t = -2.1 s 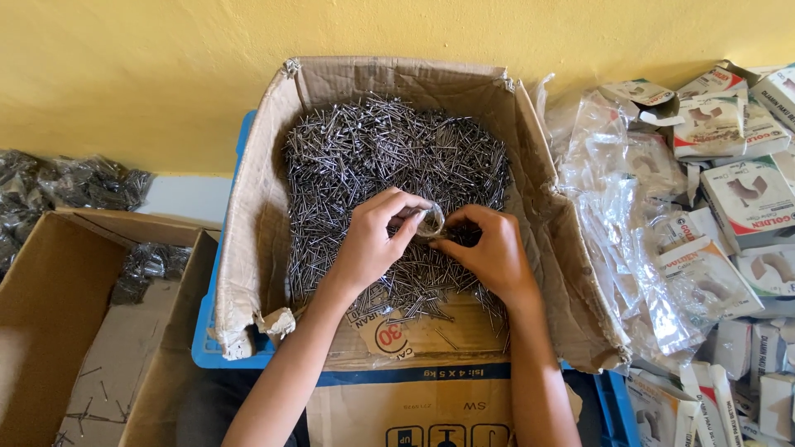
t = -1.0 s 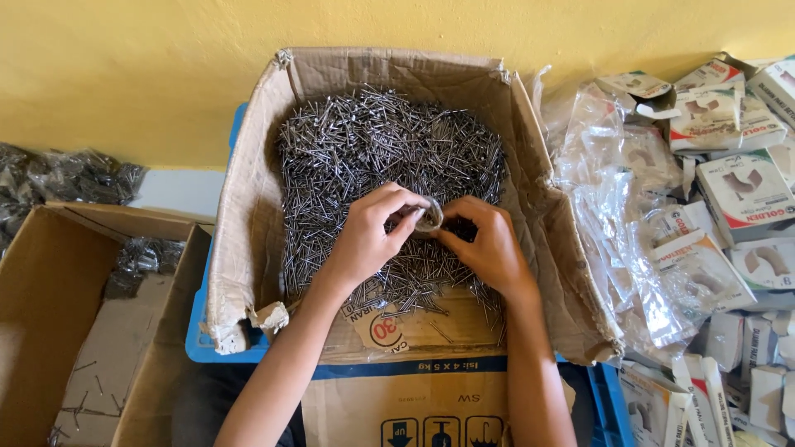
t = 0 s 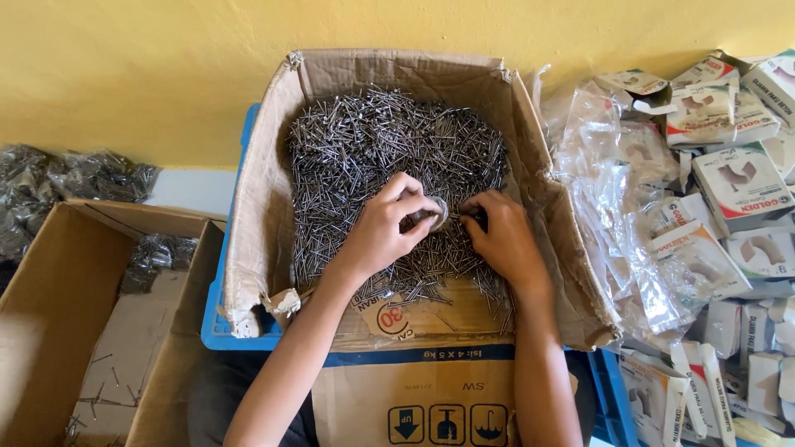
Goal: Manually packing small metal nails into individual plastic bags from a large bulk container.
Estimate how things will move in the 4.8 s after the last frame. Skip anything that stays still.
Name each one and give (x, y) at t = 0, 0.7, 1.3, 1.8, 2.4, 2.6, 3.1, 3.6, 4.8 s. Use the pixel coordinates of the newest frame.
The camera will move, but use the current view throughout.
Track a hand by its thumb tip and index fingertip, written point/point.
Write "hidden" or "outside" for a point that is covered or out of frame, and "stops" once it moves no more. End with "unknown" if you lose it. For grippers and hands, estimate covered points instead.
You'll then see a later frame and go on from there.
left hand: (429, 222)/(436, 214) (435, 224)/(436, 222) (442, 225)/(440, 208) (436, 223)/(436, 207) (423, 209)/(434, 197) (435, 212)/(437, 200) (426, 213)/(429, 208) (446, 222)/(437, 207) (433, 217)/(438, 202)
right hand: (463, 221)/(460, 212) (468, 215)/(462, 211) (456, 204)/(457, 201) (451, 208)/(443, 205) (437, 232)/(431, 202) (437, 227)/(431, 208) (447, 214)/(457, 193) (458, 220)/(457, 207) (446, 202)/(450, 201)

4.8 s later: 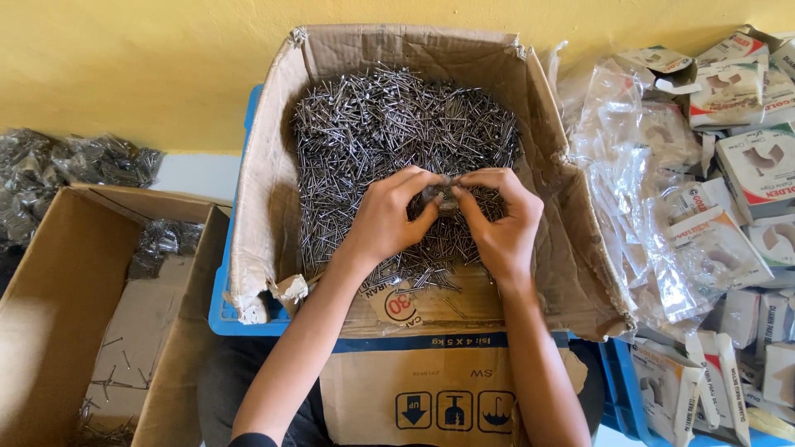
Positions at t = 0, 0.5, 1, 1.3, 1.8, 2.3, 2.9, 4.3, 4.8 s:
left hand: (442, 201)/(447, 184) (441, 200)/(446, 185) (439, 199)/(448, 187) (438, 198)/(448, 188) (438, 198)/(447, 188) (438, 199)/(448, 189) (442, 204)/(449, 190) (441, 213)/(437, 201) (438, 199)/(436, 194)
right hand: (456, 184)/(460, 183) (460, 183)/(459, 179) (467, 199)/(471, 196) (469, 207)/(473, 200) (479, 191)/(476, 187) (471, 208)/(465, 200) (471, 182)/(481, 181) (470, 195)/(461, 187) (459, 198)/(454, 190)

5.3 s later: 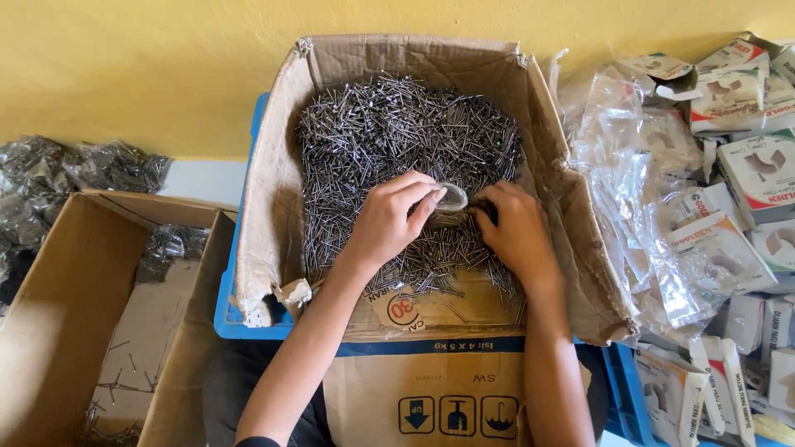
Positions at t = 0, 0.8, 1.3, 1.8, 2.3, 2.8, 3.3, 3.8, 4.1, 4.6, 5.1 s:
left hand: (442, 196)/(440, 200) (449, 209)/(449, 188) (445, 204)/(448, 189) (436, 199)/(447, 188) (439, 204)/(449, 188) (445, 212)/(451, 187) (435, 194)/(443, 182) (435, 197)/(438, 191) (435, 200)/(441, 195) (452, 220)/(447, 199) (438, 195)/(440, 198)
right hand: (476, 212)/(470, 203) (470, 188)/(466, 190) (477, 186)/(472, 175) (473, 212)/(472, 207) (484, 186)/(491, 179) (457, 195)/(450, 194) (458, 212)/(450, 191) (443, 226)/(448, 201) (447, 220)/(442, 208) (478, 219)/(473, 207) (466, 212)/(465, 195)

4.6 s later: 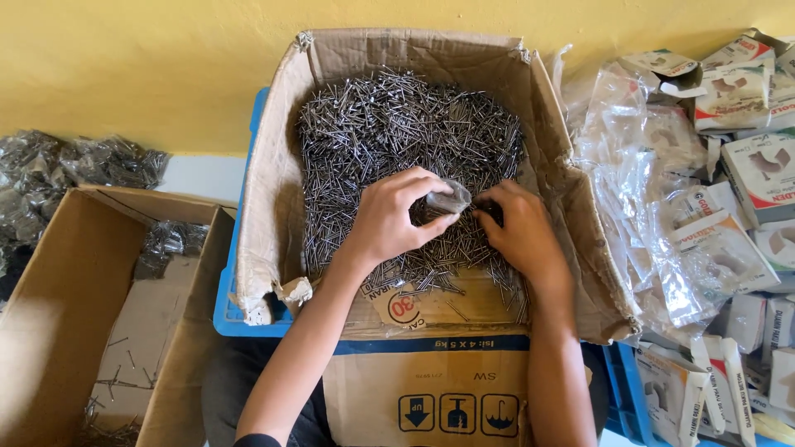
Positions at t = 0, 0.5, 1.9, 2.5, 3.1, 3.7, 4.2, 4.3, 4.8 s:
small clear plastic bag of nails: (450, 200) (445, 202) (434, 204) (444, 201) stops
pinch of small metal nails: hidden hidden hidden hidden hidden (489, 186) (483, 185) (463, 189) hidden
left hand: (454, 217)/(449, 196) (440, 192)/(442, 195) (450, 209)/(450, 190) (447, 206)/(448, 190) (448, 206)/(450, 191) (446, 202)/(448, 191) stops
right hand: (480, 216)/(474, 204) (468, 209)/(467, 192) (450, 195)/(448, 195) (468, 212)/(473, 191) (469, 209)/(466, 199) (470, 192)/(476, 181) (483, 182)/(490, 180) (471, 190)/(475, 188) (459, 198)/(452, 197)

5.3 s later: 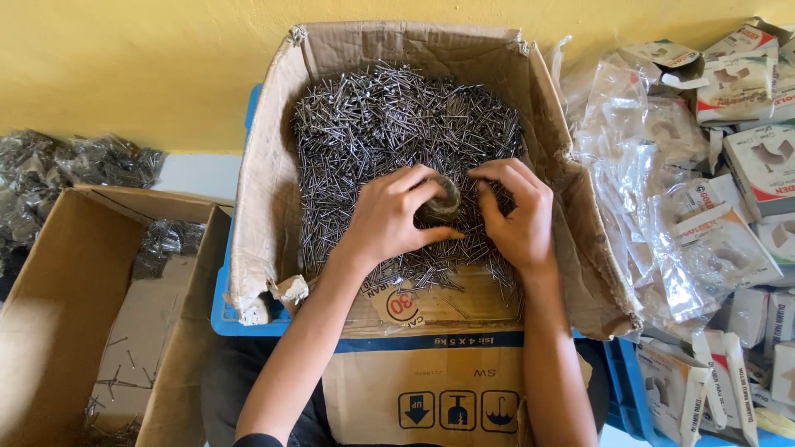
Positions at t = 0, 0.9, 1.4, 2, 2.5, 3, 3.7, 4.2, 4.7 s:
small clear plastic bag of nails: (441, 199) (444, 190) (443, 192) (440, 182) (441, 183) (438, 188) (446, 190) (437, 202) (440, 203)
left hand: (463, 231)/(443, 201) (435, 206)/(442, 197) (436, 218)/(452, 176) (435, 213)/(441, 160) (434, 215)/(443, 160) (436, 214)/(446, 167) (459, 221)/(453, 194) (441, 204)/(446, 198) (445, 210)/(445, 195)
right hand: (482, 181)/(470, 176) (471, 185)/(455, 182) (460, 219)/(444, 184) (449, 208)/(458, 179) (449, 196)/(456, 193) (446, 203)/(447, 195) (470, 207)/(470, 194) (472, 203)/(473, 196) (479, 173)/(482, 155)

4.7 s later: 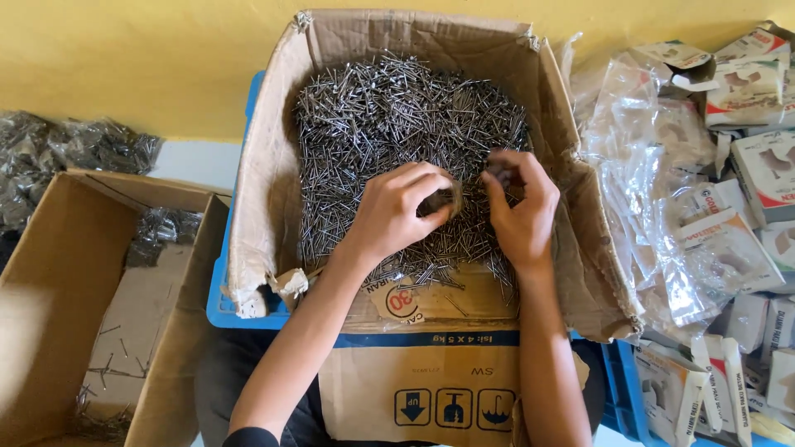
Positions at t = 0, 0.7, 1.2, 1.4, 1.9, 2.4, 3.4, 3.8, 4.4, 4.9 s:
small clear plastic bag of nails: (445, 200) (451, 203) (444, 204) (448, 203) (447, 193) (450, 190) (439, 200) (442, 199) (448, 183) (445, 183)
left hand: (449, 207)/(450, 192) (459, 211)/(444, 203) (461, 212)/(447, 192) (471, 227)/(451, 191) (458, 209)/(447, 203) (463, 206)/(453, 194) (461, 201)/(455, 186) (460, 198)/(454, 185) (452, 196)/(442, 191) (447, 192)/(435, 196)
right hand: (485, 170)/(489, 152) (472, 186)/(475, 182) (475, 197)/(455, 195) (497, 206)/(470, 191) (467, 238)/(478, 215) (473, 239)/(479, 231) (459, 190)/(468, 185) (467, 192)/(460, 187) (469, 205)/(470, 191) (468, 196)/(469, 192)

